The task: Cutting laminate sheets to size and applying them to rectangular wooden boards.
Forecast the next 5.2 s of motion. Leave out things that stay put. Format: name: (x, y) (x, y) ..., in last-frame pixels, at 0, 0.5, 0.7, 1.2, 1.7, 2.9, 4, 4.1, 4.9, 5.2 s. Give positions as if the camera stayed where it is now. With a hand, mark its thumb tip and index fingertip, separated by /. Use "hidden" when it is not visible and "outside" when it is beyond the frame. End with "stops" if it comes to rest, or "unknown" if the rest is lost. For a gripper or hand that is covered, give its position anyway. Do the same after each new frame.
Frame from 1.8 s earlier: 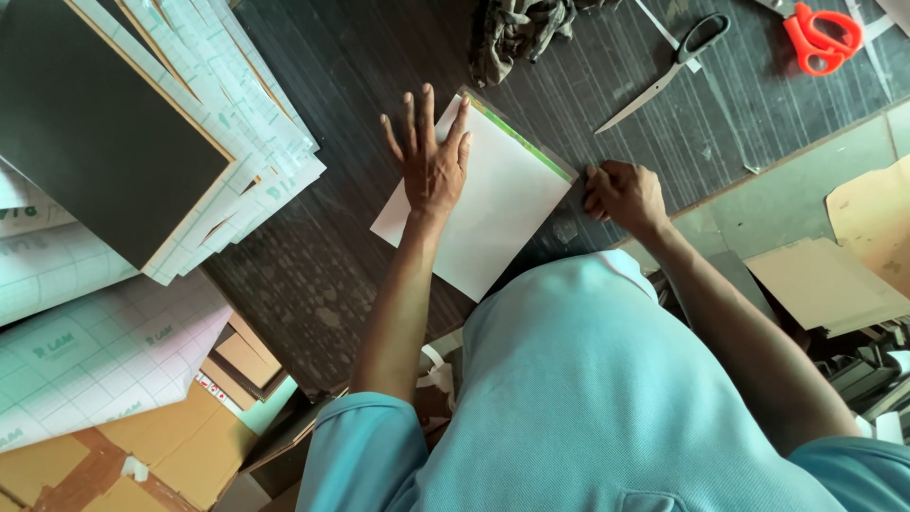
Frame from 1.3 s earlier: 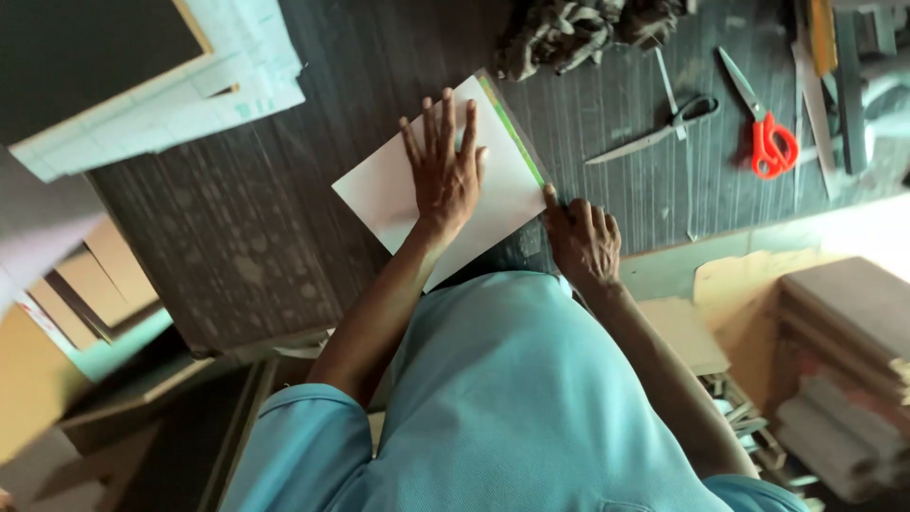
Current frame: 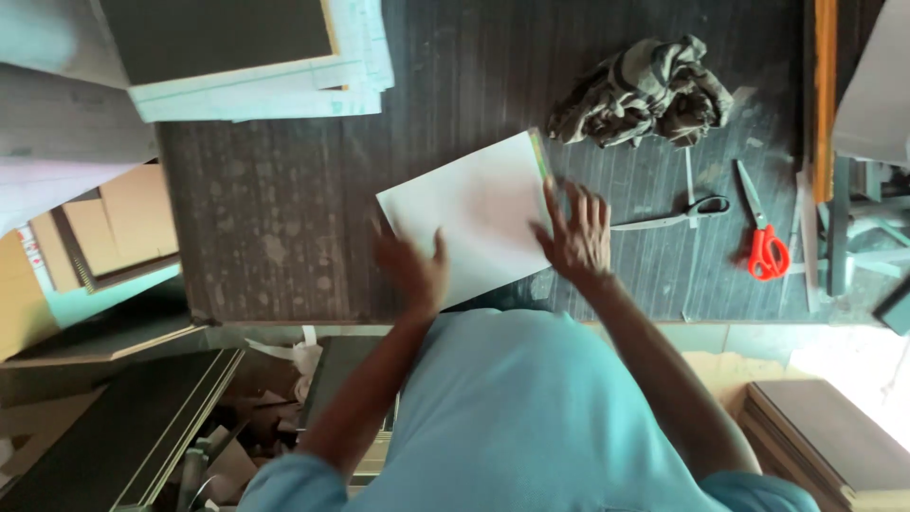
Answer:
dark-backed board with attached white laminate sheet: (472, 218) (477, 219) (478, 220) outside outside outside outside outside hidden hidden
board with green printed face and dark back: hidden hidden hidden hidden hidden outside (764, 402) (625, 373) hidden hidden
white laminate sheet with grid backing: hidden hidden hidden hidden hidden outside (621, 375) (565, 374) (412, 255) (392, 261)
crumpled camouflage cloth: (643, 95) (643, 95) (643, 95) (643, 95) (643, 95) (643, 95) (643, 95) (643, 95) (643, 95) (531, 139)
black-handled scissor blade: (671, 219) (671, 219) (671, 219) (671, 219) (671, 219) (671, 219) (671, 219) (671, 219) (631, 224) (644, 249)
left hand: (444, 231)/(395, 208) (426, 244)/(422, 244) (429, 240)/(429, 235) (52, 34)/outside (218, 114)/(195, 54) outside (583, 289)/(583, 277) (515, 303)/(510, 288) (454, 323)/(444, 303) (355, 293)/(303, 283)
right hand: (531, 224)/(548, 179) (509, 249)/(527, 201) (511, 252)/(531, 203) (518, 265)/(542, 227) (513, 289)/(537, 249) outside (709, 329)/(700, 320) (666, 307)/(670, 298) (653, 232)/(665, 222) (516, 168)/(566, 99)

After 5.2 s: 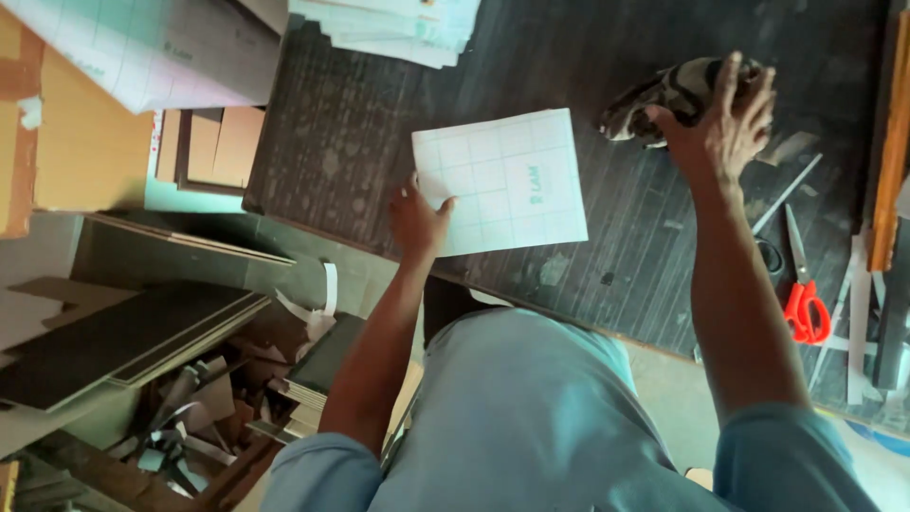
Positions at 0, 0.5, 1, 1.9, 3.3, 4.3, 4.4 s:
white laminate sheet with grid backing: (500, 182) (514, 153) (434, 168) (460, 174) (508, 140) (558, 115) (558, 115)
crumpled camouflage cloth: (680, 102) (481, 205) (624, 131) (750, 103) stops
black-handled scissor blade: (765, 253) (765, 253) (765, 253) (736, 216) (636, 193) (668, 193) (667, 194)
left hand: (454, 201)/(411, 174) (463, 189)/(450, 189) (387, 222)/(376, 218) (390, 200)/(386, 207) (431, 145)/(423, 142) (666, 204)/(663, 191) (663, 203)/(663, 193)
right hand: (662, 118)/(746, 55) (497, 216)/(498, 190) (608, 160)/(624, 129) (770, 203)/(799, 181) (631, 209)/(636, 190) (684, 189)/(653, 180) (682, 190)/(652, 180)

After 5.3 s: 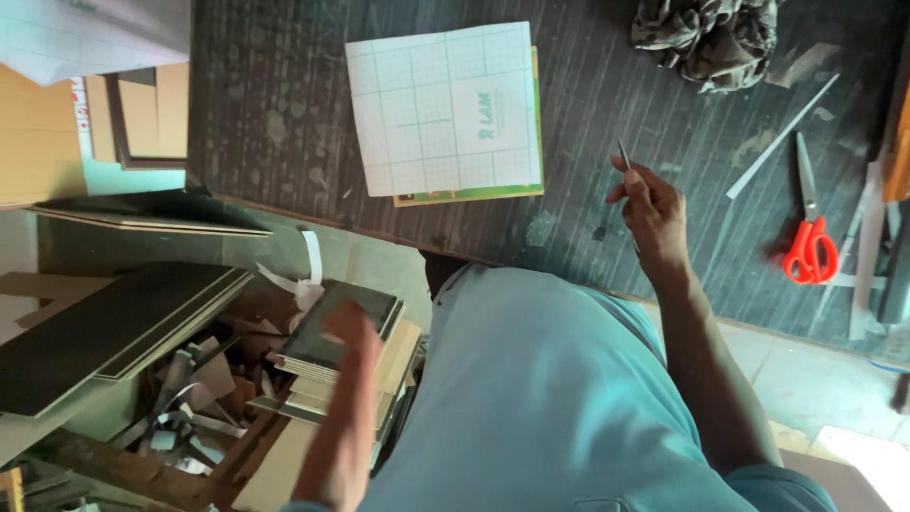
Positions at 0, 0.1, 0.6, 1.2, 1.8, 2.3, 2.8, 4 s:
white laminate sheet with grid backing: (445, 111) (445, 111) (445, 111) (469, 87) (463, 81) (468, 82) (490, 85) (530, 108)
black-handled scissor blade: (628, 171) (624, 168) (632, 192) (656, 158) (638, 145) (636, 149) (739, 174) (794, 104)
left hand: (305, 259)/(269, 267) (337, 257)/(300, 248) (497, 148)/(483, 109) (545, 160)/(516, 79) (547, 173)/(516, 77) (550, 173)/(518, 77) (547, 167)/(537, 160) (576, 205)/(575, 196)
right hand: (630, 173)/(615, 160) (628, 173)/(615, 163) (597, 178)/(585, 165) (588, 182)/(571, 168) (588, 184)/(568, 171) (594, 188)/(566, 170) (602, 176)/(594, 165) (597, 111)/(594, 96)

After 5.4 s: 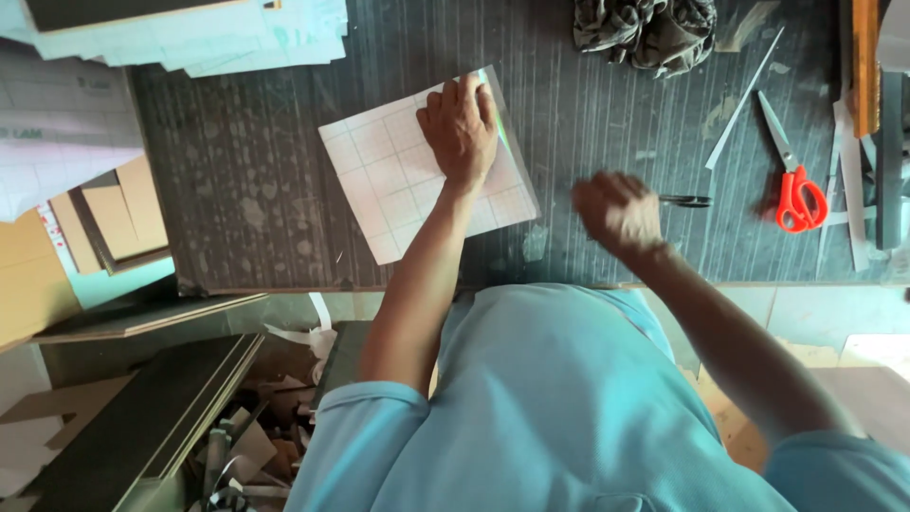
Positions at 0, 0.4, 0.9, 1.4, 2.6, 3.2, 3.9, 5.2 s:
white laminate sheet with grid backing: (424, 168) (415, 170) (414, 153) (418, 156) (412, 194) (385, 217) (448, 172) (450, 168)
left hand: (483, 86)/(477, 84) (479, 86)/(471, 74) (481, 78)/(477, 84) (491, 151)/(496, 133) (497, 263)/(509, 206) (378, 133)/(364, 125) (488, 89)/(479, 87) (485, 89)/(477, 84)
right hand: (578, 202)/(576, 205) (507, 202)/(513, 167) (515, 198)/(508, 157) (517, 200)/(504, 152) (506, 242)/(513, 233) (485, 226)/(499, 213) (533, 210)/(534, 225) (543, 231)/(539, 198)

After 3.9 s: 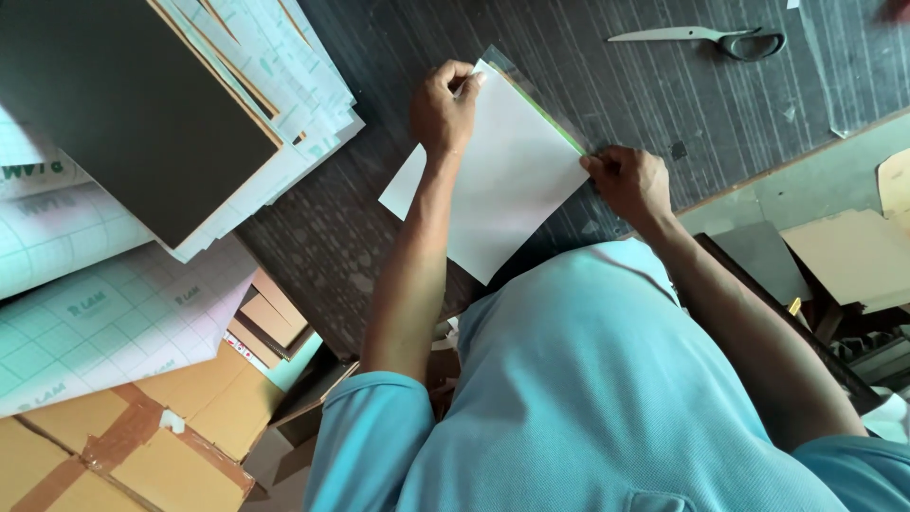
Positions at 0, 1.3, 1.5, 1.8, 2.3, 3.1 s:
white laminate sheet with grid backing: (486, 171) (485, 168) (488, 171) (480, 170) (484, 171) (466, 193)
left hand: (482, 73)/(472, 75) (480, 72)/(471, 72) (489, 84)/(472, 69) (570, 198)/(578, 148) (494, 115)/(497, 72) (436, 249)/(380, 259)
right hand: (588, 160)/(598, 172) (607, 178)/(586, 152) (609, 176)/(584, 152) (604, 178)/(582, 155) (607, 182)/(583, 157) (593, 202)/(573, 174)

